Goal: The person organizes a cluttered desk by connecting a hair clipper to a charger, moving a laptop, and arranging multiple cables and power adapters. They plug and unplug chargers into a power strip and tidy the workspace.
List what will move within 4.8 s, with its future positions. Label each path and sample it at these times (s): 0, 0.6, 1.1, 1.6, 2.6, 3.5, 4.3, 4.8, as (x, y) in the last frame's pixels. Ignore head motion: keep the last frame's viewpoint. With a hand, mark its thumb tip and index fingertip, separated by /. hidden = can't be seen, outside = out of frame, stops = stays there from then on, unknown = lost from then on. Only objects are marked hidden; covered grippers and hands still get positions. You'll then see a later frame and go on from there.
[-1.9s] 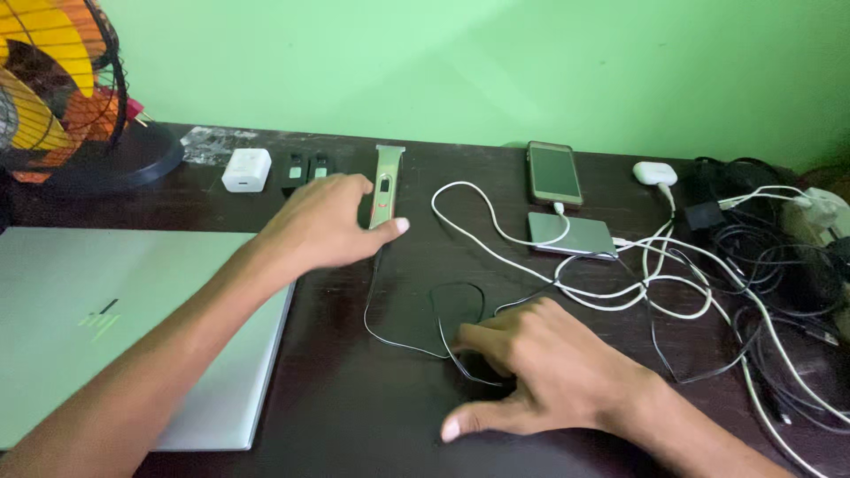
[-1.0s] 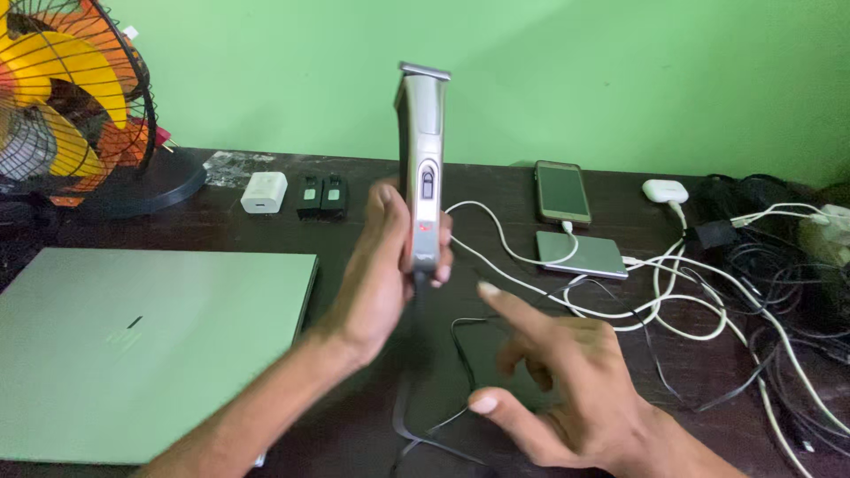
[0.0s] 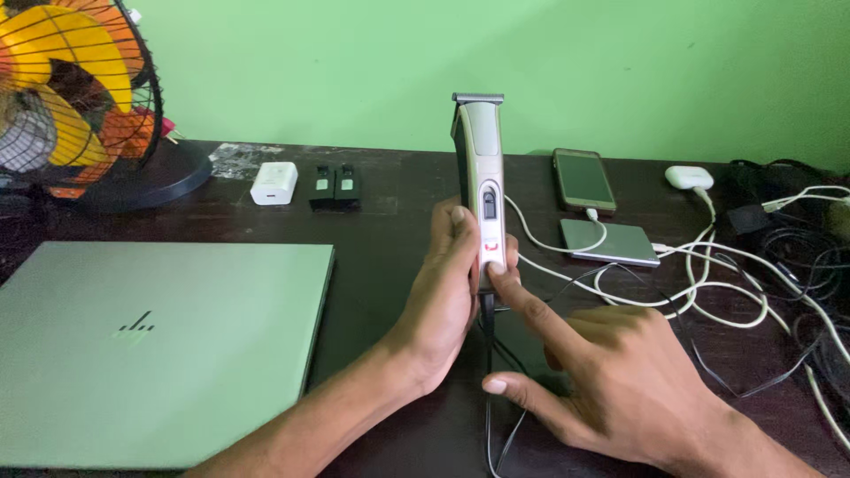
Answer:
silver hair clipper: (483, 193) (458, 231) (445, 226) (445, 228) (451, 232) (449, 185) (427, 177) (428, 178)
left hand: (460, 207)/(490, 223) (468, 235)/(467, 253) (456, 233)/(459, 250) (449, 235)/(457, 253) (458, 235)/(463, 253) (452, 186)/(453, 194) (426, 181)/(415, 184) (428, 180)/(416, 189)
right hand: (496, 384)/(495, 266) (498, 416)/(498, 323) (521, 317)/(524, 257) (513, 333)/(516, 260) (518, 354)/(570, 332) (504, 360)/(532, 293) (505, 365)/(534, 298) (511, 365)/(535, 292)

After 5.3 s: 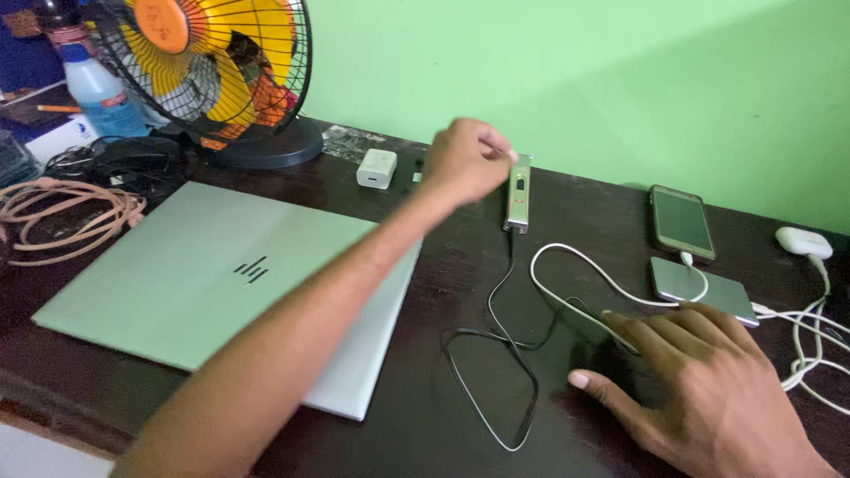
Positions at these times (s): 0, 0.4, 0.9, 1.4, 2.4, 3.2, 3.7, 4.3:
pair of small black batteries: (420, 173) (420, 173) (429, 175) (431, 177) (444, 189) stops
left hand: (509, 163)/(503, 158) (428, 208)/(422, 143) (429, 200)/(425, 139) (432, 200)/(436, 159) (449, 215)/(453, 168) (398, 190)/(396, 155) (397, 197)/(402, 154) (397, 202)/(393, 140)
right hand: (584, 382)/(619, 314) (591, 378)/(624, 315) (584, 383)/(621, 319) (581, 383)/(615, 322) (581, 383)/(613, 317) (570, 393)/(585, 309) (578, 380)/(588, 299) (550, 341)/(548, 287)

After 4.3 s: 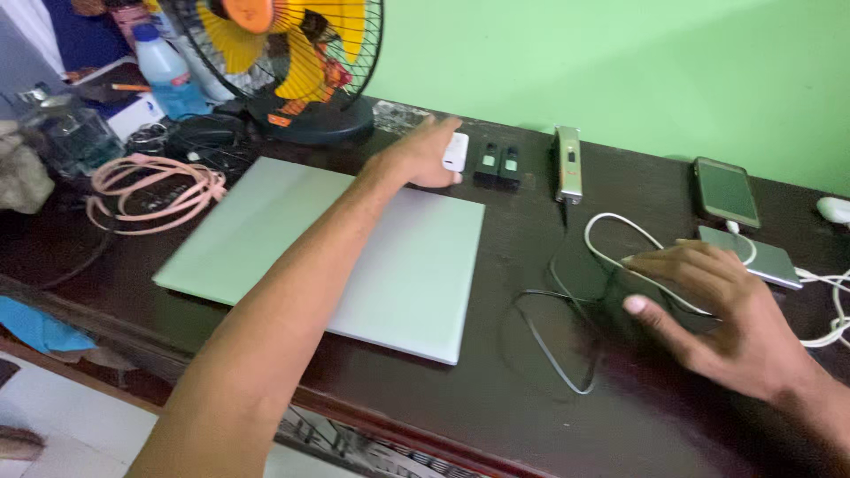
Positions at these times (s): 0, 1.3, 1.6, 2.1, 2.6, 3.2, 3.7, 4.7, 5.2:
pair of small black batteries: (498, 163) (515, 166) (511, 169) (500, 154) (477, 146) stops
silver laptop: (329, 247) (329, 247) (329, 247) (329, 247) (329, 247) (329, 247) (343, 260) (432, 278) (453, 276)
left hand: (458, 181)/(454, 120) (337, 198)/(348, 186) (336, 196)/(348, 186) (335, 198)/(349, 189) (338, 198)/(350, 188) (259, 196)/(266, 160) (235, 274)/(236, 233) (300, 276)/(293, 248) (197, 208)/(203, 192)
right hand: (636, 311)/(633, 261) (502, 193)/(508, 146) (506, 205)/(505, 143) (504, 188)/(499, 135) (472, 176)/(466, 131) (468, 236)/(490, 231) (440, 309)/(495, 314) (564, 334)/(614, 345) (579, 319)/(617, 306)

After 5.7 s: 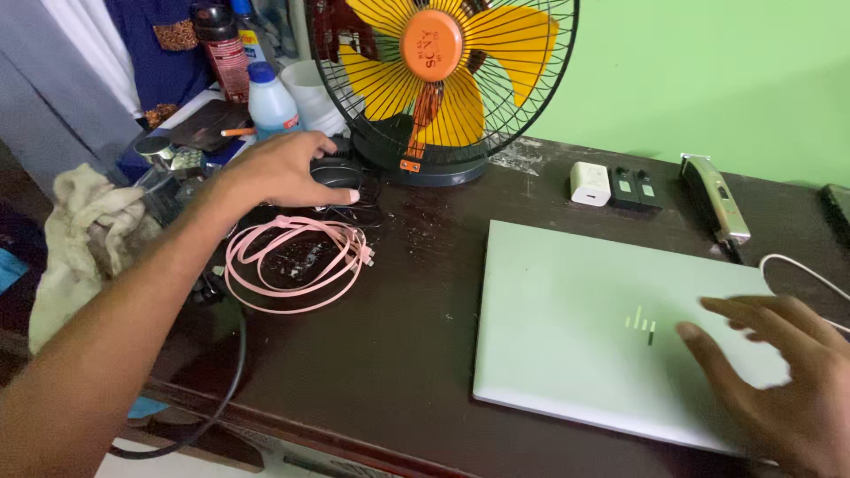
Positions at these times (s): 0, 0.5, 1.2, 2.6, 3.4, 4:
black wired mouse: (332, 179) (332, 173) (298, 128) (405, 167) (451, 231) (372, 129)
left hand: (349, 203)/(323, 152) (334, 199)/(334, 147) (309, 183)/(304, 103) (424, 119)/(430, 157) (501, 250)/(509, 193) (408, 125)/(401, 132)
right hand: (690, 338)/(712, 308) (574, 294)/(589, 263) (556, 310)/(563, 291) (651, 191)/(637, 191) (567, 240)/(562, 248) (543, 241)/(557, 218)

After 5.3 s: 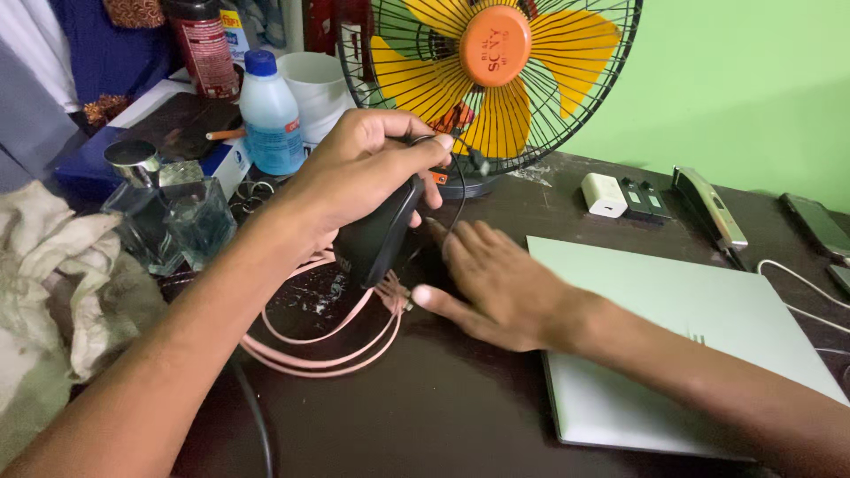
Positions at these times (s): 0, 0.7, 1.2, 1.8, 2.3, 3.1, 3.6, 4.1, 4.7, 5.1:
black wired mouse: (385, 223) (391, 259) (455, 249) hidden hidden hidden (462, 259) (462, 259) (462, 259) (453, 251)
left hand: (448, 142)/(451, 162) (465, 197)/(452, 218) (480, 269)/(478, 259) (465, 264)/(476, 253) (492, 275)/(477, 252) (489, 249)/(495, 222) (499, 245)/(503, 230) (499, 256)/(508, 241) (513, 249)/(517, 230) (489, 270)/(495, 224)
right hand: (428, 291)/(450, 243) (420, 304)/(423, 266) (518, 264)/(512, 231) (539, 236)/(523, 220) (547, 246)/(513, 230) (550, 246)/(537, 223) (543, 248)/(536, 232) (543, 248)/(536, 234) (546, 246)/(535, 237) (551, 244)/(532, 220)

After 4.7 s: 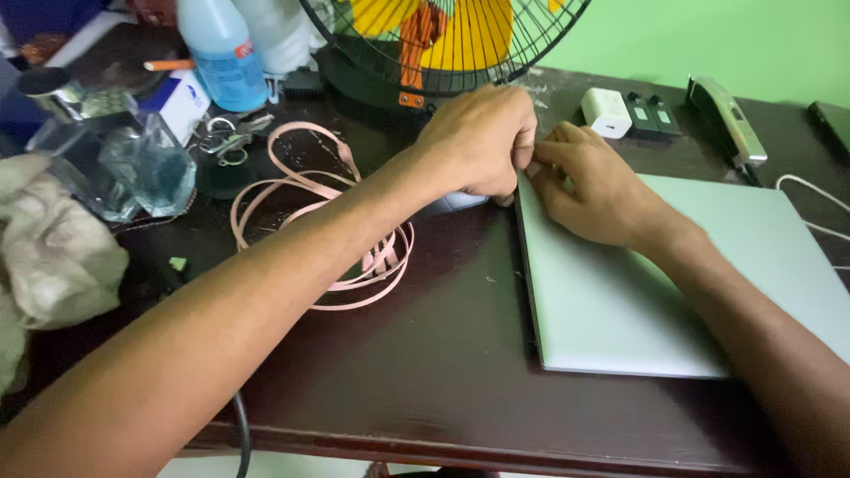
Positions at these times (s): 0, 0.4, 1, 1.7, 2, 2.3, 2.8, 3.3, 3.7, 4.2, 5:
black wired mouse: (454, 199) (437, 189) (501, 165) (524, 141) (517, 145) (476, 156) (284, 121) (306, 159) (299, 166) (303, 136) hidden
left hand: (506, 186)/(509, 164) (472, 208)/(483, 156) (517, 136)/(483, 100) (478, 106)/(508, 112) (478, 88)/(504, 111) (445, 79)/(461, 111) (304, 59)/(283, 109) (362, 123)/(339, 123) (348, 166)/(316, 122) (336, 109)/(277, 81) (342, 123)/(283, 109)
right hand: (542, 182)/(531, 171) (547, 179)/(528, 151) (476, 226)/(530, 96) (503, 214)/(506, 107) (495, 216)/(531, 91) (511, 200)/(539, 106) (553, 177)/(545, 162) (512, 201)/(511, 176) (524, 194)/(531, 189) (363, 189)/(370, 169) (416, 145)/(460, 153)

